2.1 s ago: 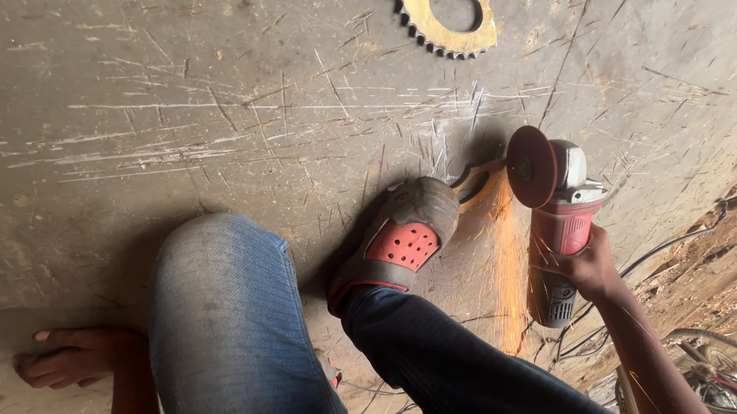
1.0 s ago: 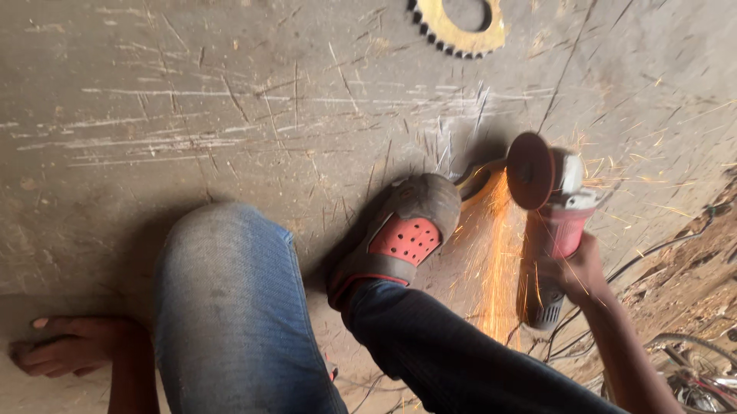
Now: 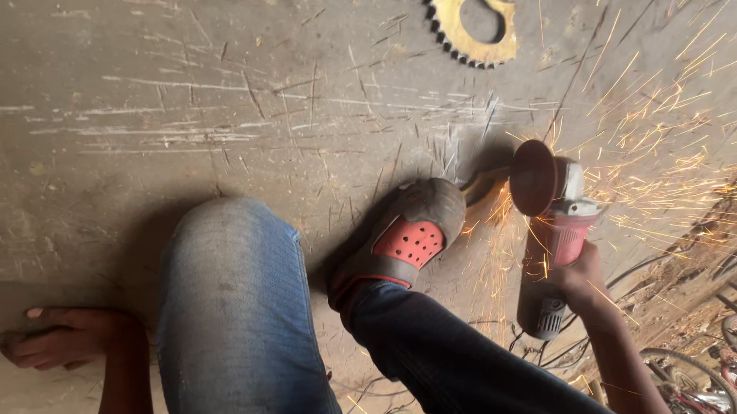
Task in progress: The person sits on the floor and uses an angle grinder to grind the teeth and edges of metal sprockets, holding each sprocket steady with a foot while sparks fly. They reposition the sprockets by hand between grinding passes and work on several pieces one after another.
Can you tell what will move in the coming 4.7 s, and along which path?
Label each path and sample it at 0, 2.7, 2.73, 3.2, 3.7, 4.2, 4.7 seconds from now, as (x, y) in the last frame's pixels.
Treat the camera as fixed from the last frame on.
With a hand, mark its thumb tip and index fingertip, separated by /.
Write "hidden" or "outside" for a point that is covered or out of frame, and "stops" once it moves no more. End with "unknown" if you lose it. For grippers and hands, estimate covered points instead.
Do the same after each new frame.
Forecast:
red angle grinder: (556, 235) (559, 245) (560, 246) (562, 260) (580, 295) (537, 335) (531, 328)
brass-colored half sprocket: (483, 184) (483, 184) (483, 184) (483, 184) (483, 184) (447, 213) (446, 169)
left hand: (27, 318)/outside (45, 336)/(15, 345) (45, 336)/(14, 345) (46, 342)/(18, 347) (66, 223)/(33, 209) (451, 204)/(450, 205) (450, 161)/(438, 157)
right hand: (541, 263)/(541, 245) (540, 279)/(547, 254) (540, 279)/(546, 255) (542, 295)/(546, 271) (558, 312)/(540, 291) (515, 346)/(509, 328) (512, 341)/(509, 320)

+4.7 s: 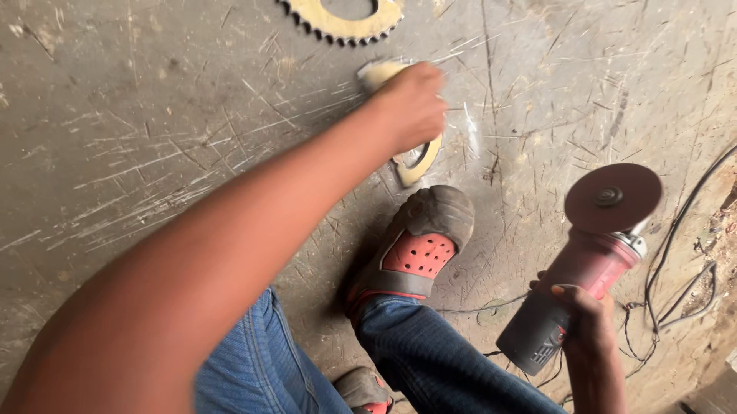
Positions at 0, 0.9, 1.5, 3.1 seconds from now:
red angle grinder: (583, 269) (576, 231) (569, 142) (578, 10)
brass-colored half sprocket: (412, 136) (406, 168) stops
left hand: (414, 126)/(401, 128) (52, 293)/(29, 289) (64, 332)/(18, 369) unknown
right hand: (563, 291)/(556, 270) (556, 265)/(551, 231) (554, 195)/(547, 158) (618, 48)/(577, 11)

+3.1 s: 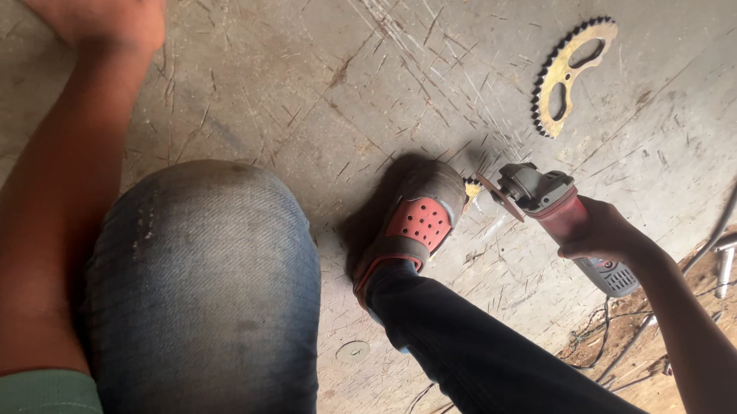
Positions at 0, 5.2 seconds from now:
red angle grinder: (564, 220) (624, 243)
right hand: (563, 253)/(561, 220) (604, 270)/(611, 245)

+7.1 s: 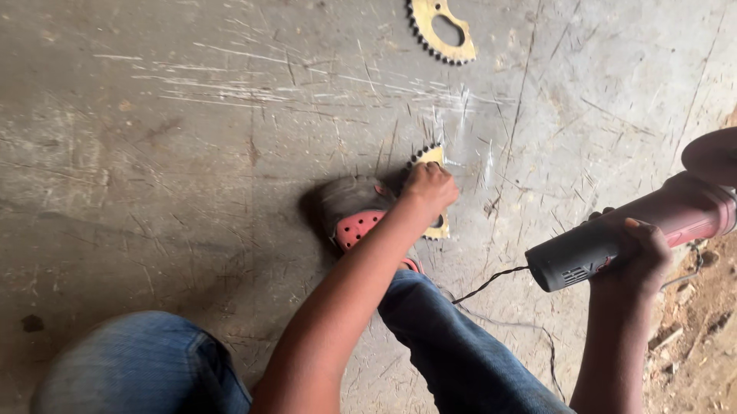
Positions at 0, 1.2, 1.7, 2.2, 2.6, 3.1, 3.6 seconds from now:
red angle grinder: (651, 224) (589, 219) (544, 212) (555, 199) stops
brass-colored half sprocket: (433, 193) (432, 163) stops
left hand: (437, 195)/(436, 191) (323, 90)/(302, 74) unknown
right hand: (636, 224)/(620, 209) (566, 248)/(574, 211) (538, 241)/(535, 216) (553, 229)/(550, 202) stops

